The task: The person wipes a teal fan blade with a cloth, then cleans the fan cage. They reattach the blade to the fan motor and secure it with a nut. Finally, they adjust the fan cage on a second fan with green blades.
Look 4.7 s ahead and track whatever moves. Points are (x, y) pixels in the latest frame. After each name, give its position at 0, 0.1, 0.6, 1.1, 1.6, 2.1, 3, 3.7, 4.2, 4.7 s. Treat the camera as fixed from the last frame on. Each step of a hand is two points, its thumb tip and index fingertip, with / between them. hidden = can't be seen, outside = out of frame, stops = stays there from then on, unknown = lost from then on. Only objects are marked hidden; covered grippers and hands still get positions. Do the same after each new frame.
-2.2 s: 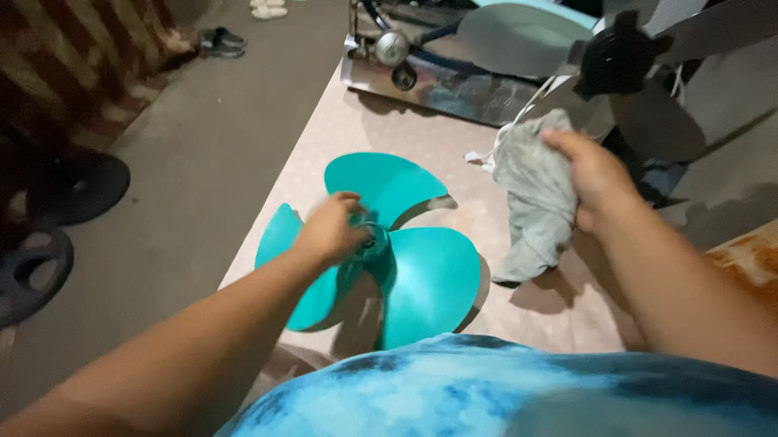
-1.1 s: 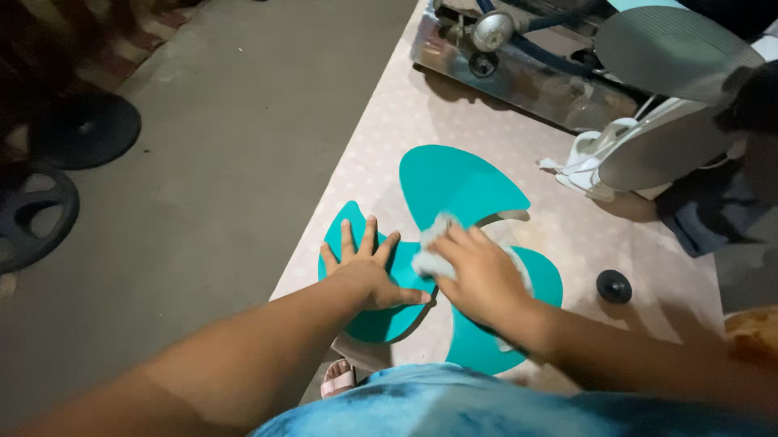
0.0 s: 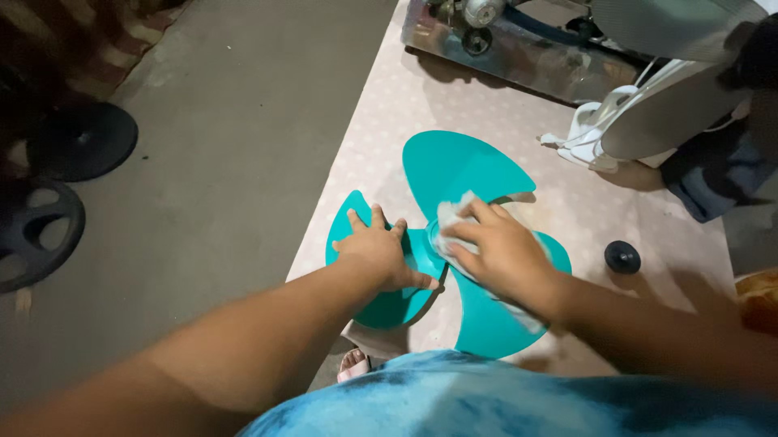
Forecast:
grey cloth: (468, 249) (480, 252) (488, 256) (489, 259) (522, 303) (476, 300) (482, 266) (514, 295) (504, 301) (480, 235)
right hand: (452, 247)/(446, 232) (463, 242)/(458, 226) (466, 224)/(463, 209) (453, 215)/(452, 203) (502, 335)/(498, 303) (456, 302)/(457, 277) (457, 270)/(468, 247) (503, 308)/(499, 283) (486, 290)/(480, 259) (453, 215)/(437, 185)

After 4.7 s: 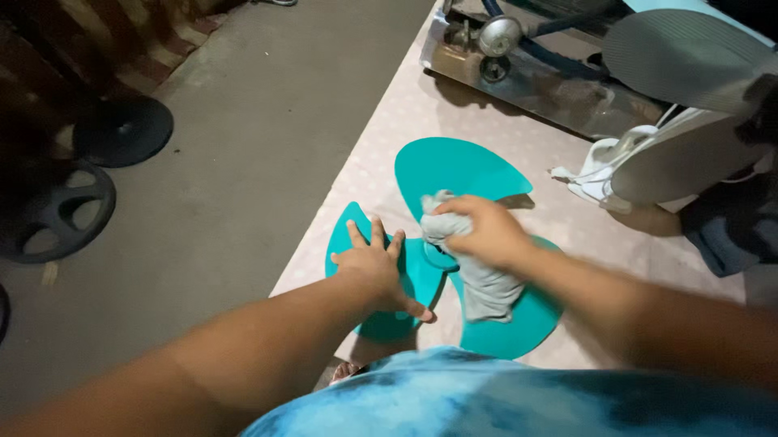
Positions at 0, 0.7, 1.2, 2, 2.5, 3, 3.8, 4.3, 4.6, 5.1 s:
teal fan blade: (444, 248) (444, 248) (449, 244) (451, 242) (444, 247) (443, 253) (447, 247) (447, 249) (470, 154) (495, 248)
grey cloth: (474, 265) (514, 199) (467, 201) (515, 185) (414, 292) (383, 317) (524, 320) (607, 312) (754, 203) (684, 233)
left hand: (428, 329)/(399, 230) (424, 328)/(409, 234) (432, 326)/(414, 243) (417, 303)/(390, 222) (375, 330)/(358, 231) (352, 330)/(353, 232) (384, 291)/(354, 239) (416, 304)/(439, 265) (396, 182)/(400, 159) (417, 258)/(413, 257)
right hand: (448, 243)/(435, 212) (503, 161)/(499, 139) (457, 190)/(451, 160) (500, 155)/(501, 121) (425, 324)/(402, 287) (398, 354)/(364, 319) (504, 294)/(479, 262) (606, 267)/(598, 221) outside (714, 178)/(699, 134)

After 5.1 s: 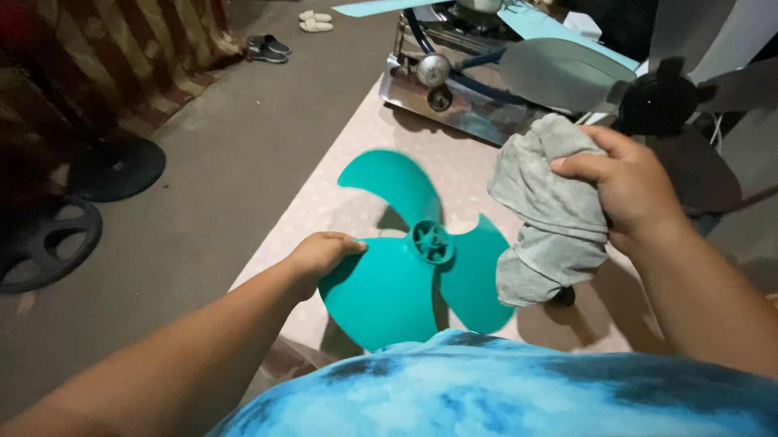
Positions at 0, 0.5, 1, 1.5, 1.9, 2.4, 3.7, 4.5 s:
teal fan blade: (430, 242) (408, 241) stops
grey cloth: (550, 209) (508, 249) (449, 273) (442, 283) (460, 260) (453, 267) (411, 250) (451, 260)
left hand: (362, 247)/(362, 250) (386, 302)/(368, 240) (394, 314)/(375, 247) (395, 313)/(373, 244) (400, 293)/(384, 242) stops
right hand: (559, 164)/(552, 135) (496, 219)/(497, 189) (444, 282)/(450, 244) (443, 307)/(429, 276) (430, 219)/(434, 209) (424, 235)/(428, 227) (415, 259)/(395, 237) (420, 233)/(417, 220)

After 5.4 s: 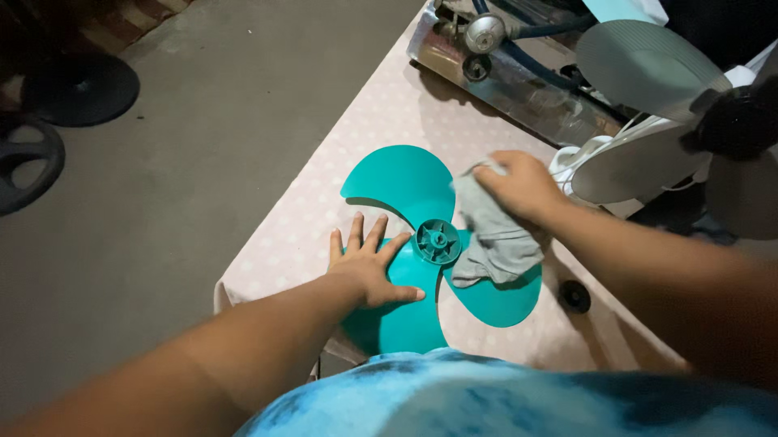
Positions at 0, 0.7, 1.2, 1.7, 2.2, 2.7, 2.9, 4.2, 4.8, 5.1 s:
grey cloth: (492, 233) (471, 256) (492, 231) (483, 264) (484, 265) (483, 244) (469, 259) (478, 270) (584, 303) (468, 287)
right hand: (478, 181)/(485, 172) (439, 228)/(440, 204) (491, 192)/(509, 172) (454, 237)/(459, 218) (453, 230)/(457, 214) (480, 207)/(507, 180) (453, 245)/(470, 209) (462, 274)/(447, 243) (552, 289)/(540, 274) (453, 282)/(443, 248)

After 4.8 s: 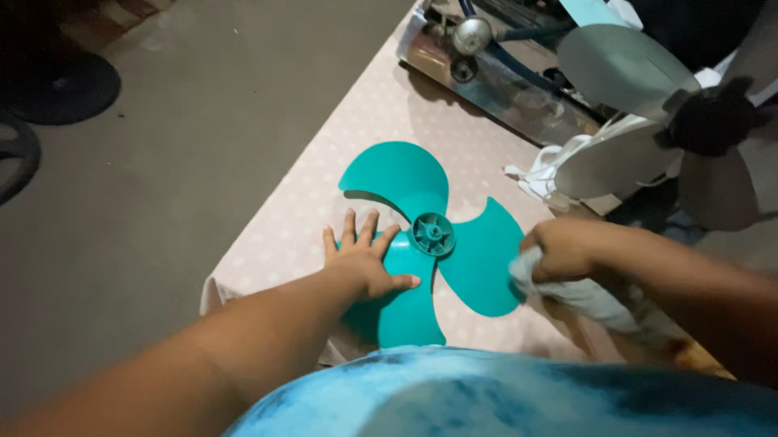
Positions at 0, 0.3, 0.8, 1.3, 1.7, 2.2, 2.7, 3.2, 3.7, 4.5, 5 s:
teal fan blade: (433, 234) (433, 234) (433, 234) (433, 234) (433, 234) (433, 234) (433, 234) (433, 234) (433, 234) (438, 241) (417, 273)
grey cloth: (571, 291) (461, 281) (476, 301) (542, 299) (444, 300) (479, 287) (477, 287) (442, 297) (464, 291) (560, 286) (479, 263)
left hand: (419, 286)/(397, 226) (419, 287)/(397, 225) (418, 291)/(396, 228) (423, 290)/(401, 230) (422, 286)/(401, 227) (424, 290)/(400, 229) (425, 290)/(402, 229) (420, 287)/(398, 229) (421, 288)/(398, 229) (413, 292)/(394, 232) (416, 261)/(394, 260)
right hand: (541, 280)/(529, 266) (446, 277)/(435, 245) (439, 284)/(429, 257) (499, 270)/(484, 266) (420, 272)/(422, 235) (442, 254)/(429, 251) (443, 258)/(434, 251) (410, 263)/(425, 231) (434, 259)/(422, 247) (553, 232)/(541, 230) (465, 297)/(468, 247)

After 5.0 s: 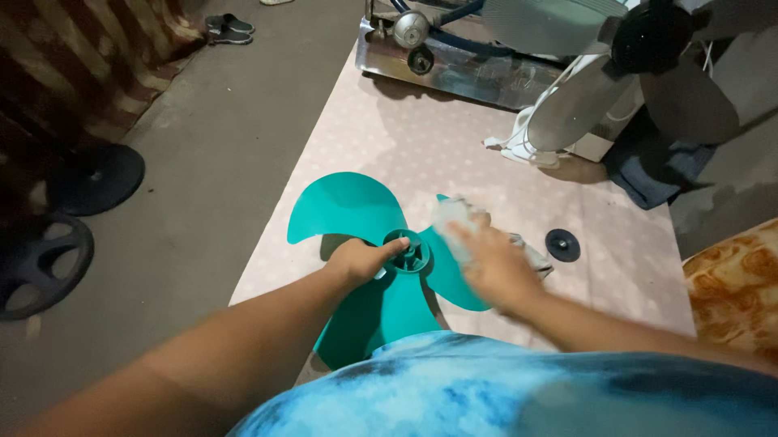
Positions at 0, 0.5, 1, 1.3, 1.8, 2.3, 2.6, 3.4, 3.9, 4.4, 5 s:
teal fan blade: (406, 251) (400, 247) (397, 247) (404, 241) (406, 241) (397, 237) (404, 228) (419, 229) (399, 247) (383, 262) (380, 258)
grey cloth: (472, 235) (512, 258) (462, 257) (466, 231) (454, 236) (449, 232) (488, 237) (469, 172) (332, 233) (297, 226) (290, 220)
left hand: (409, 244)/(394, 249) (394, 241)/(383, 254) (393, 244)/(375, 258) (399, 241)/(379, 257) (404, 239)/(379, 258) (396, 234)/(380, 249) (401, 228)/(392, 239) (410, 258)/(418, 236) (416, 259)/(438, 242) (376, 219)/(406, 200) (361, 213)/(395, 189)
right hand: (465, 270)/(458, 223) (477, 213)/(490, 200) (473, 276)/(461, 210) (479, 243)/(458, 208) (429, 250)/(430, 211) (429, 246)/(425, 211) (481, 209)/(490, 182) (475, 127)/(477, 106) (332, 252)/(303, 195) (292, 244)/(260, 196) (279, 242)/(238, 197)

